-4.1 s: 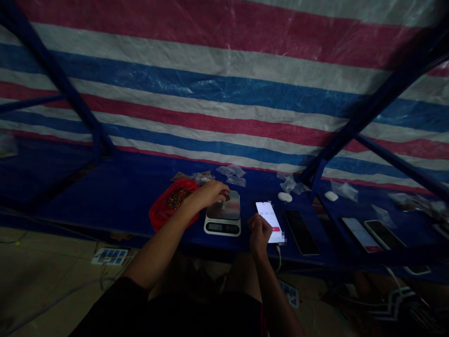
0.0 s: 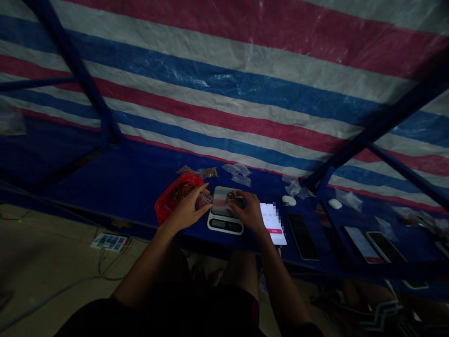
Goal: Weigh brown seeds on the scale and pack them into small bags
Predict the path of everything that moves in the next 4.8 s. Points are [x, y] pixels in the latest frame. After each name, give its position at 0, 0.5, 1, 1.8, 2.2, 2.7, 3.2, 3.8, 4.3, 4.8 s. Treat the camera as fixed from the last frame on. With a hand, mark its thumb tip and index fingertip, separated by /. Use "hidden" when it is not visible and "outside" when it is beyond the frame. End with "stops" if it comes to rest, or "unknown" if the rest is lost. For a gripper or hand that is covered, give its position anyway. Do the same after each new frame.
small clear measuring cup: [231, 198] [229, 198] [218, 200] [213, 196] [231, 198] hidden hidden hidden hidden hidden
small clear zip bag: [203, 199] [206, 203] [207, 203] [203, 203] [201, 202] [209, 208] [212, 213] [214, 219] [210, 225] [204, 220]
left hand: [209, 203]/[207, 183] [211, 210]/[209, 189] [212, 211]/[210, 187] [210, 208]/[202, 187] [207, 206]/[202, 194] [220, 212]/[208, 199] [205, 208]/[209, 211] [208, 211]/[211, 211] [209, 220]/[213, 222] [183, 216]/[187, 211]
right hand: [231, 203]/[235, 193] [227, 202]/[229, 195] [217, 207]/[211, 201] [215, 203]/[210, 192] [231, 202]/[228, 192] [217, 208]/[218, 208] [217, 210]/[219, 213] [217, 215]/[218, 219] [212, 221]/[214, 226] [209, 212]/[213, 213]

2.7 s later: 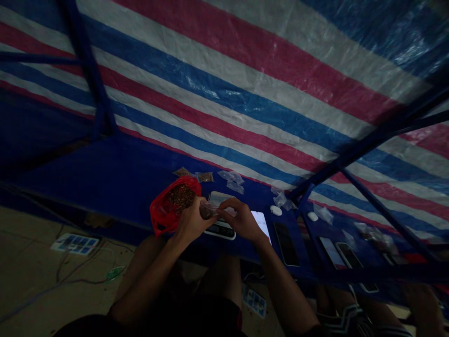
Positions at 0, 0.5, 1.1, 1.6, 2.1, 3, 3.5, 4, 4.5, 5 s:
small clear zip bag: [208, 212] [212, 215] [212, 221] [208, 228] [203, 222] [206, 180] stops
left hand: [217, 216]/[207, 202] [208, 210]/[209, 214] [210, 214]/[210, 214] [210, 222]/[212, 225] [185, 217]/[187, 212] [163, 202]/[168, 195] [180, 209]/[183, 201] [183, 204]/[185, 195] [183, 202]/[186, 201] [184, 201]/[189, 195]
right hand: [218, 211]/[219, 212] [219, 213]/[220, 216] [218, 218]/[218, 221] [213, 223]/[214, 228] [210, 214]/[213, 216] [208, 193]/[206, 193] unknown

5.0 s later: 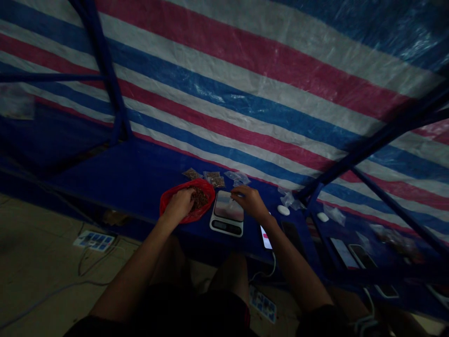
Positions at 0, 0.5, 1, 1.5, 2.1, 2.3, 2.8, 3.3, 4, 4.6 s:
left hand: [193, 199]/[197, 193] [195, 204]/[199, 196] [196, 202]/[199, 198] [196, 199]/[200, 199] [237, 195]/[239, 194] [241, 198]/[244, 197] [237, 202]/[241, 202] [237, 195]/[243, 198] [229, 196]/[232, 196] [228, 198]/[228, 200]
right hand: [232, 195]/[229, 194] [233, 201]/[230, 200] [233, 202]/[231, 199] [243, 200]/[240, 198] [248, 218]/[245, 216] stops

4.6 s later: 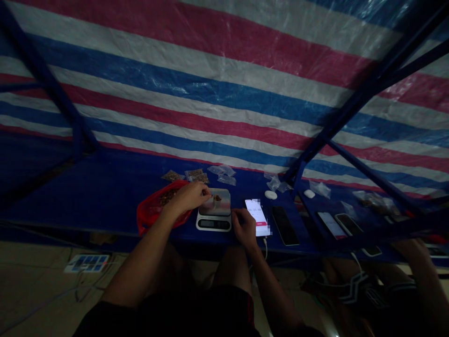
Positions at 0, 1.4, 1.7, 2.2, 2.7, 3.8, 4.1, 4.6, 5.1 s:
left hand: [210, 196]/[210, 198] [182, 200]/[189, 198] [184, 198]/[189, 197] [211, 194]/[216, 194] [219, 198]/[226, 198] [221, 198]/[227, 192] [221, 197]/[226, 193] [214, 188]/[216, 189] [184, 200]/[186, 200]
right hand: [234, 214]/[231, 213] [234, 214]/[231, 213] [234, 214]/[231, 213] [233, 213]/[231, 212] [234, 213]/[231, 213] [234, 213]/[230, 212] [233, 213]/[230, 213] [242, 206]/[238, 202] [247, 204]/[240, 205]

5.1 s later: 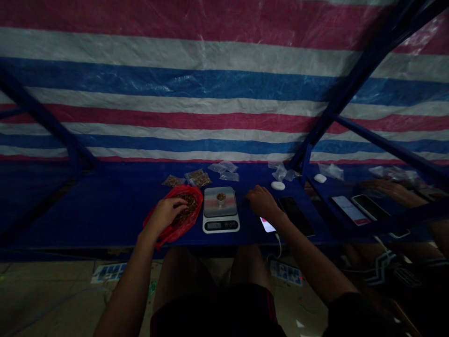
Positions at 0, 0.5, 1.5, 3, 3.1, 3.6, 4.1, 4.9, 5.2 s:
left hand: [186, 205]/[189, 204] [182, 205]/[187, 204] [205, 190]/[207, 191] [194, 198]/[199, 200] [203, 194]/[209, 195] [219, 195]/[224, 190] [220, 195]/[226, 190] [217, 195]/[225, 189] [215, 194]/[222, 189]
right hand: [253, 200]/[246, 201] [240, 195]/[232, 195] [228, 192]/[226, 190] [241, 207]/[239, 215] stops

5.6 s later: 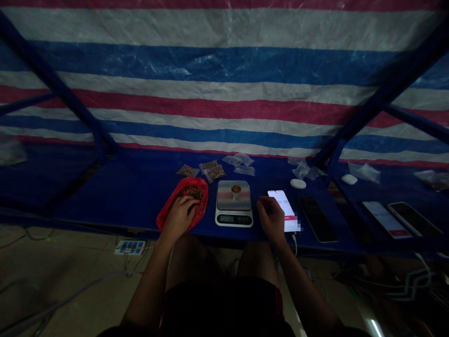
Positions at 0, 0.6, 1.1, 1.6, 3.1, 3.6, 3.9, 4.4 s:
small clear measuring cup: [236, 190] [236, 190] [236, 190] [236, 190] [230, 192] [229, 187] [225, 187] [224, 185]
small clear zip bag: [233, 160] [233, 160] [233, 160] [238, 159] [218, 196] [217, 192] [214, 192] [212, 190]
left hand: [194, 206]/[199, 203] [196, 201]/[200, 200] [224, 167]/[227, 160] [232, 165]/[239, 157] [226, 201]/[221, 196] [226, 198]/[222, 187] [223, 198]/[220, 187] [221, 196]/[218, 184]
right hand: [259, 202]/[258, 199] [257, 204]/[257, 203] [256, 203]/[255, 202] [257, 203]/[254, 203] [231, 200]/[226, 192] [230, 193]/[224, 186] [227, 192]/[219, 185] [226, 190]/[216, 176]

